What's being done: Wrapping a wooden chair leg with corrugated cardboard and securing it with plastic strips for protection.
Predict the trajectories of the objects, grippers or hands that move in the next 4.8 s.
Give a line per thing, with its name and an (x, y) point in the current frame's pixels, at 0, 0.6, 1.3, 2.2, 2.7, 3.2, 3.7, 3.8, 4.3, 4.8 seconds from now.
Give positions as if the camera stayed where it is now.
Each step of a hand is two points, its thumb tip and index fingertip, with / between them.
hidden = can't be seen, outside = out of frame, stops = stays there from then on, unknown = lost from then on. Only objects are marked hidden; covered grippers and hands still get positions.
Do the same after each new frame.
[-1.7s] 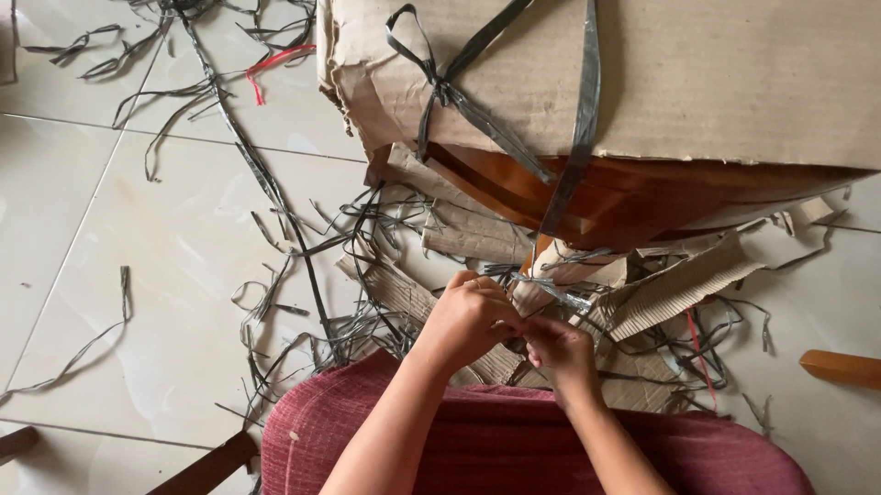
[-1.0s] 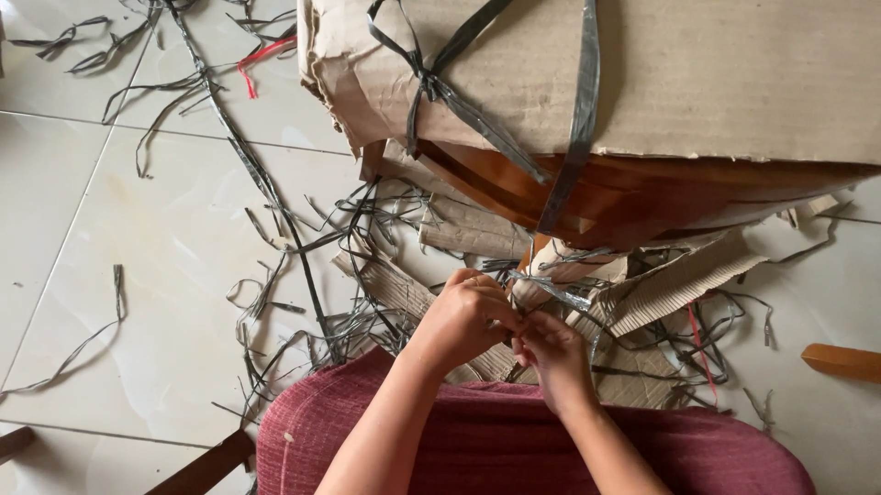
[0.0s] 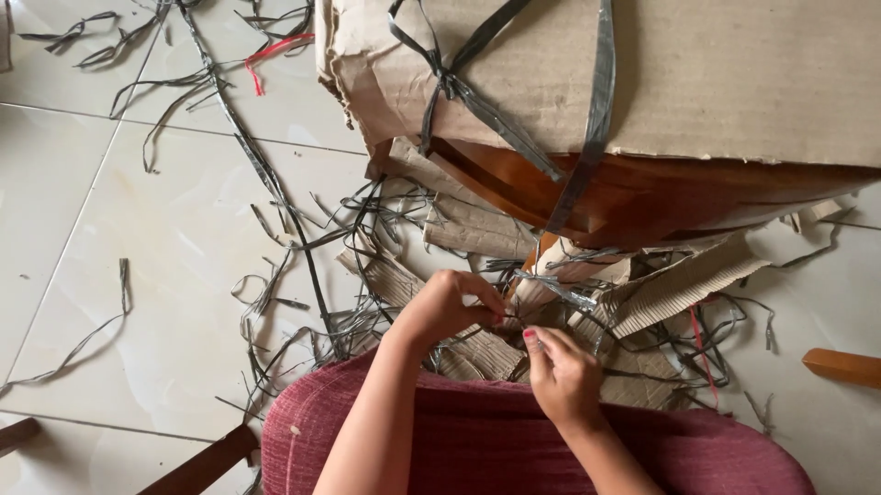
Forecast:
dark grey plastic strip: (515, 319) (520, 304) (525, 304) (525, 310) (528, 302) (527, 312) (528, 307) stops
left hand: (496, 321)/(502, 315) (508, 273)/(497, 278) (511, 291)/(507, 297) (507, 282)/(510, 287) (519, 277)/(502, 286) (526, 307)/(519, 314) (525, 306)/(523, 309) (526, 306)/(523, 310) (519, 306)/(515, 309) (517, 301)/(501, 313)
right hand: (529, 336)/(531, 327) (528, 338)/(524, 336) (539, 332)/(536, 324) (529, 339)/(527, 328) (537, 332)/(538, 320) (522, 342)/(525, 319) (545, 343)/(530, 338) (551, 327)/(541, 314) (524, 313)/(520, 306) (529, 316)/(532, 305)

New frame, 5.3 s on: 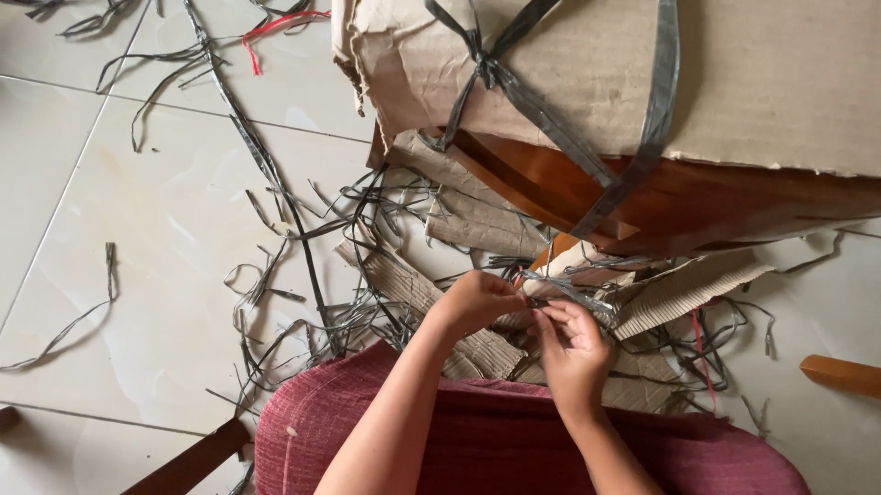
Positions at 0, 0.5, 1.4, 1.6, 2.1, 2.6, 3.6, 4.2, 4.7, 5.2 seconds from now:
dark grey plastic strip: (530, 304) (529, 303) (529, 307) (528, 307) (525, 310) (528, 310) (530, 310) (519, 310) (540, 311) (551, 320)
left hand: (527, 303)/(510, 317) (526, 301)/(516, 314) (521, 305)/(514, 317) (519, 311)/(509, 322) (524, 310)/(513, 326) (516, 304)/(521, 311) (512, 299)/(513, 296) (513, 324)/(503, 296) (540, 315)/(528, 311) (532, 350)/(516, 317)
right hand: (534, 320)/(548, 305) (536, 316)/(530, 303) (530, 319)/(534, 305) (529, 323)/(532, 307) (532, 319)/(537, 306) (536, 316)/(554, 313) (546, 327)/(557, 331) (500, 324)/(517, 320) (542, 317)/(545, 307) (567, 338)/(597, 320)

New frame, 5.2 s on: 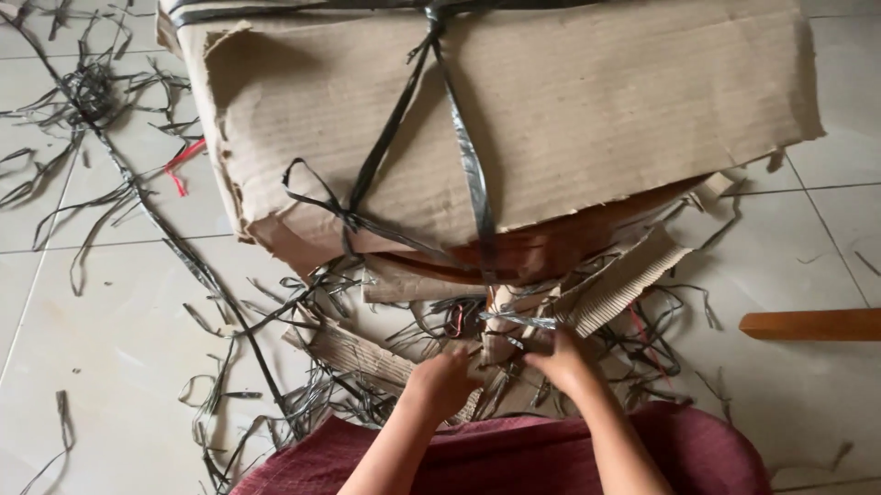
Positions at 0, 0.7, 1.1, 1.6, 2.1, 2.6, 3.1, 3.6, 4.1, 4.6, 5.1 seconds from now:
dark grey plastic strip: (501, 344) (508, 342) (504, 333) (501, 334) (514, 365) (507, 358) (512, 360) (507, 359) (504, 360) (506, 363) (485, 361)
left hand: (483, 378)/(465, 350) (472, 369)/(464, 348) (473, 323)/(477, 292) (472, 360)/(474, 359) (509, 377)/(519, 354) (498, 367)/(511, 363) (513, 370)/(513, 364) (504, 371)/(501, 368) (497, 376)/(502, 378) (498, 373)/(501, 367) (468, 331)/(481, 348)
right hand: (522, 356)/(549, 331) (546, 315)/(545, 312) (515, 322)/(522, 316) (535, 346)/(538, 347) (523, 389)/(519, 383) (512, 367)/(510, 356) (518, 361)/(514, 357) (512, 363)/(508, 364) (511, 361)/(518, 349) (514, 360)/(518, 358) (488, 385)/(486, 388)

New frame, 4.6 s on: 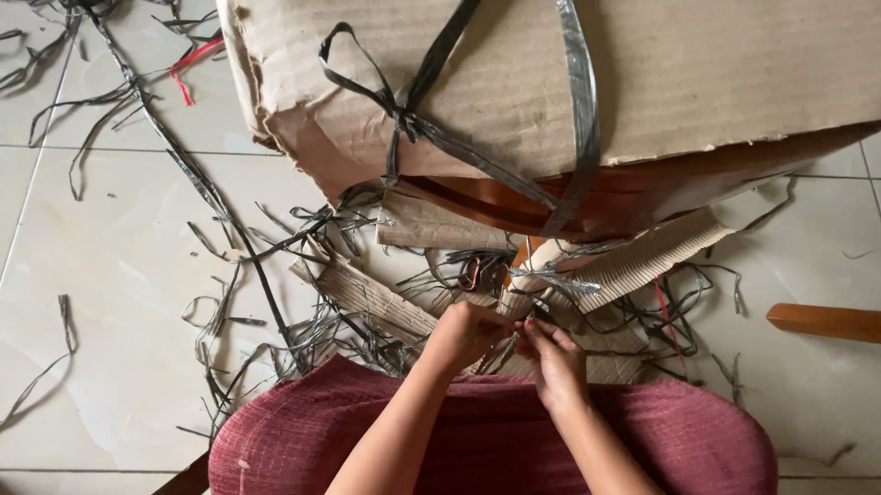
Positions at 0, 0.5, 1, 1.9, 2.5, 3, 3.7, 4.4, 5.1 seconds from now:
dark grey plastic strip: (518, 326) (497, 321) (513, 307) (522, 318) (519, 319) (512, 321) (511, 314) stops
left hand: (509, 335)/(513, 329) (482, 288)/(494, 307) (460, 260)/(473, 277) (512, 311)/(511, 310) (509, 312)/(510, 309) (507, 314)/(508, 314) (509, 313)/(507, 310) stops
right hand: (526, 323)/(529, 322) (498, 346)/(495, 349) (540, 323)/(541, 319) (526, 331)/(520, 332) (524, 340)/(517, 344) (510, 344)/(499, 341) (513, 315)/(511, 308) stops

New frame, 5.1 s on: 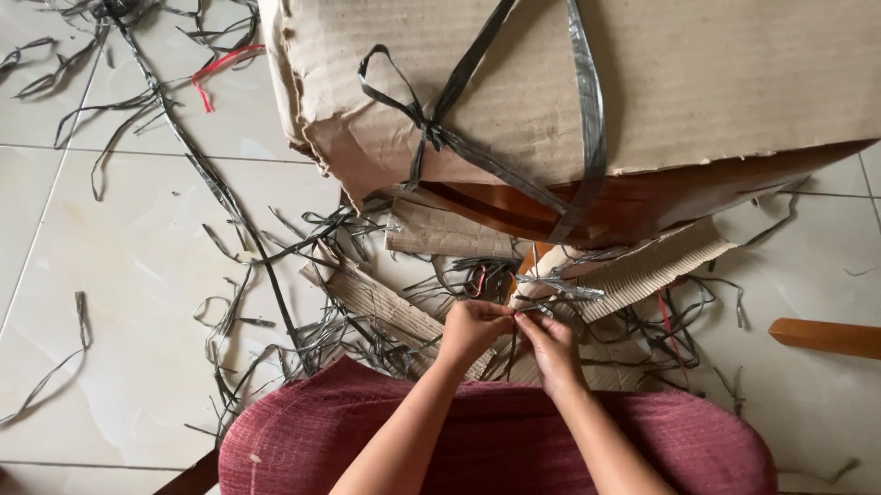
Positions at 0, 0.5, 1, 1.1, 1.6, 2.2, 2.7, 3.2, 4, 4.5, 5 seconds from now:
right hand: (515, 317)/(517, 318) (511, 323)/(512, 323) (515, 323)/(522, 319) (513, 324)/(522, 319) (518, 321)/(526, 318) (524, 326)/(519, 319) (520, 333)/(520, 327) (520, 334)/(518, 328) (516, 324)/(515, 320) (520, 329)/(522, 326) (539, 332)/(535, 326)

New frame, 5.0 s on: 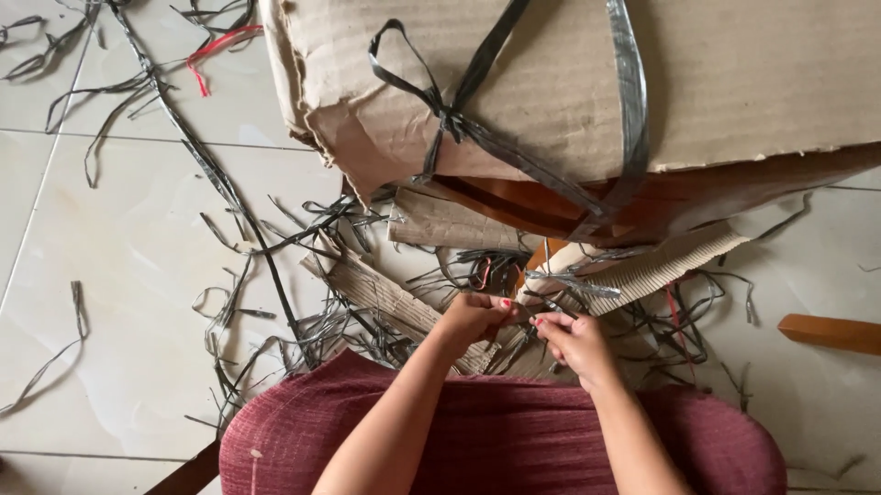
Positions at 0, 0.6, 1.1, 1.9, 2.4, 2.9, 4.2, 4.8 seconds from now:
dark grey plastic strip: (526, 313) (525, 314) (522, 311) (526, 311) (538, 300) (535, 318) (549, 326) (537, 329)
left hand: (513, 303)/(514, 310) (518, 311)/(515, 306) (517, 311)/(509, 301) (519, 320)/(517, 307) (497, 296)/(497, 293) (494, 359)/(496, 360) (552, 356)/(553, 344) (505, 324)/(500, 322)
right hand: (543, 326)/(539, 320) (510, 332)/(517, 327) (520, 320)/(519, 310) (517, 316)/(531, 305) (555, 315)/(558, 310) (563, 352)/(561, 339) (551, 320)/(553, 311) (587, 349)/(585, 341)

